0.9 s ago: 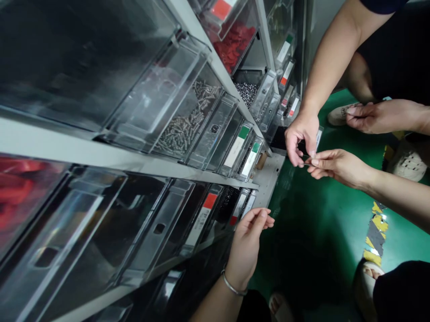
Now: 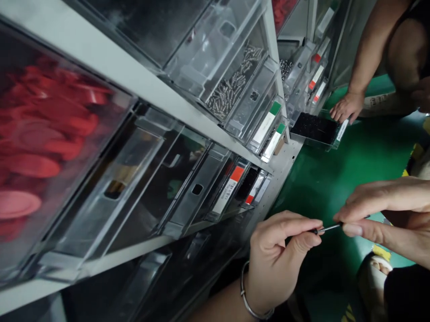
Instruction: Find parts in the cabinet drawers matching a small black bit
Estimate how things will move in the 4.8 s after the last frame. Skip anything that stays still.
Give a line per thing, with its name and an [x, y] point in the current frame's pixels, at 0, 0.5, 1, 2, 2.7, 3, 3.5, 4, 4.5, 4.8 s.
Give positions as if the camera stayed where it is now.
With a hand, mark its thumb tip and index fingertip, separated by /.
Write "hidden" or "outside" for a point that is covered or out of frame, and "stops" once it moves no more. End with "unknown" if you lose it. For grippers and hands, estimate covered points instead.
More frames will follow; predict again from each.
thin black bit: [334, 227] [346, 226] [358, 225] [354, 217] [346, 216] [345, 214] [342, 213] [337, 207] [275, 211] [259, 203]
left hand: [319, 229]/[332, 225] [317, 229]/[333, 223] [327, 233]/[343, 228] [314, 234]/[338, 252] [314, 224]/[330, 271] [314, 218]/[320, 271] [316, 217]/[333, 250] [317, 218]/[328, 233] [272, 221]/[278, 226] [260, 215]/[259, 218]

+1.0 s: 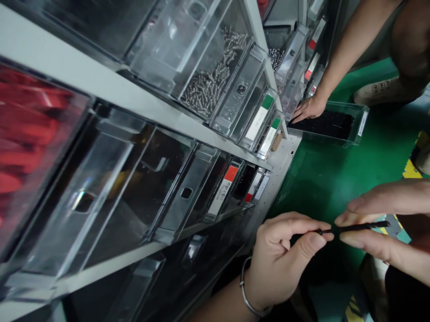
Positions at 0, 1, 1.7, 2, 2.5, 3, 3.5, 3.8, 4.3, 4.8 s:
thin black bit: [356, 227] [351, 219] [344, 217] [342, 215] [339, 214] [334, 207] [272, 210] [255, 202] [244, 197] [243, 195]
green-labelled clear drawer of silver parts: [269, 137] [269, 137] [269, 137] [269, 137] [269, 137] [269, 137] [269, 137] [269, 140] [287, 145] [266, 136]
left hand: [324, 234]/[340, 230] [309, 236]/[335, 254] [310, 225]/[328, 274] [309, 219]/[317, 274] [312, 217]/[331, 252] [314, 219]/[325, 233] [268, 222]/[275, 226] [256, 215]/[257, 218] [246, 209]/[245, 210] [248, 207]/[243, 209]
right hand: [351, 245]/[345, 213] [350, 229]/[343, 224] [342, 231]/[341, 214] [334, 234]/[341, 216] [330, 232]/[346, 235] [323, 220]/[320, 229] [292, 180]/[290, 171] [261, 140]/[273, 140] [299, 156]/[298, 155] [262, 140]/[269, 152]

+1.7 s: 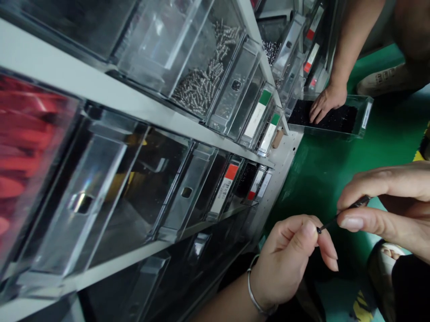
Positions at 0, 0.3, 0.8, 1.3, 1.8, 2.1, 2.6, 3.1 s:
thin black bit: [345, 212] [343, 210] [339, 210] [335, 202] [273, 207] [257, 200] [245, 195] [244, 192]
green-labelled clear drawer of silver parts: [269, 133] [269, 133] [269, 133] [269, 133] [269, 133] [269, 137] [287, 141] [266, 133]
left hand: [311, 221]/[330, 270] [310, 215]/[319, 270] [313, 213]/[333, 248] [315, 214]/[328, 229] [269, 219]/[277, 223] [258, 213]/[259, 215] [247, 206]/[247, 207] [249, 204]/[245, 206]
right hand: [344, 227]/[342, 209] [335, 230]/[342, 211] [330, 228]/[347, 231] [324, 216]/[321, 225] [293, 176]/[291, 167] [261, 137]/[273, 137] [299, 151]/[299, 150] [262, 137]/[270, 148]

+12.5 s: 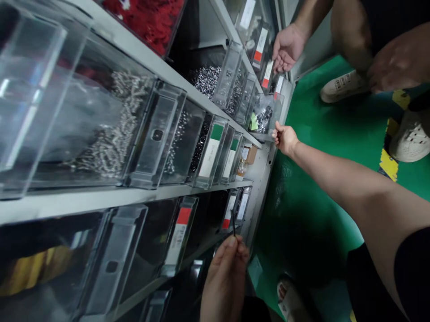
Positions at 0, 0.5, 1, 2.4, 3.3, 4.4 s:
clear plastic bag of small metal parts: [265, 116] [265, 116] [271, 107] [276, 113] [272, 105] [278, 112]
left hand: [235, 241]/[236, 239] [228, 249]/[231, 245] [226, 249]/[230, 244] [228, 238]/[232, 239] stops
right hand: [275, 120]/[275, 131] [300, 112]/[291, 130] [277, 132]/[267, 124] [290, 127]/[287, 121] [275, 118]/[278, 103] [288, 135]/[290, 138]

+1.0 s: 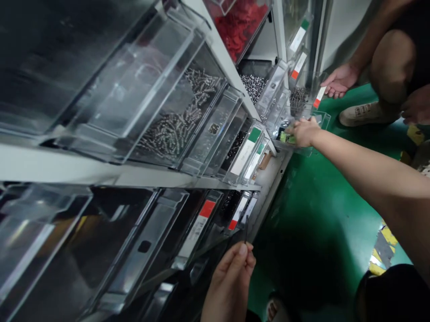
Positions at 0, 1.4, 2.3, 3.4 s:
clear plastic bag of small metal parts: [302, 121] [312, 127] [305, 119] [312, 127]
left hand: [246, 249]/[243, 245] [245, 239]/[245, 241] [248, 237]/[248, 239] [249, 240]/[247, 239]
right hand: [296, 144]/[287, 135] [312, 142]/[309, 136] [297, 131]/[302, 118] [308, 149]/[308, 152]

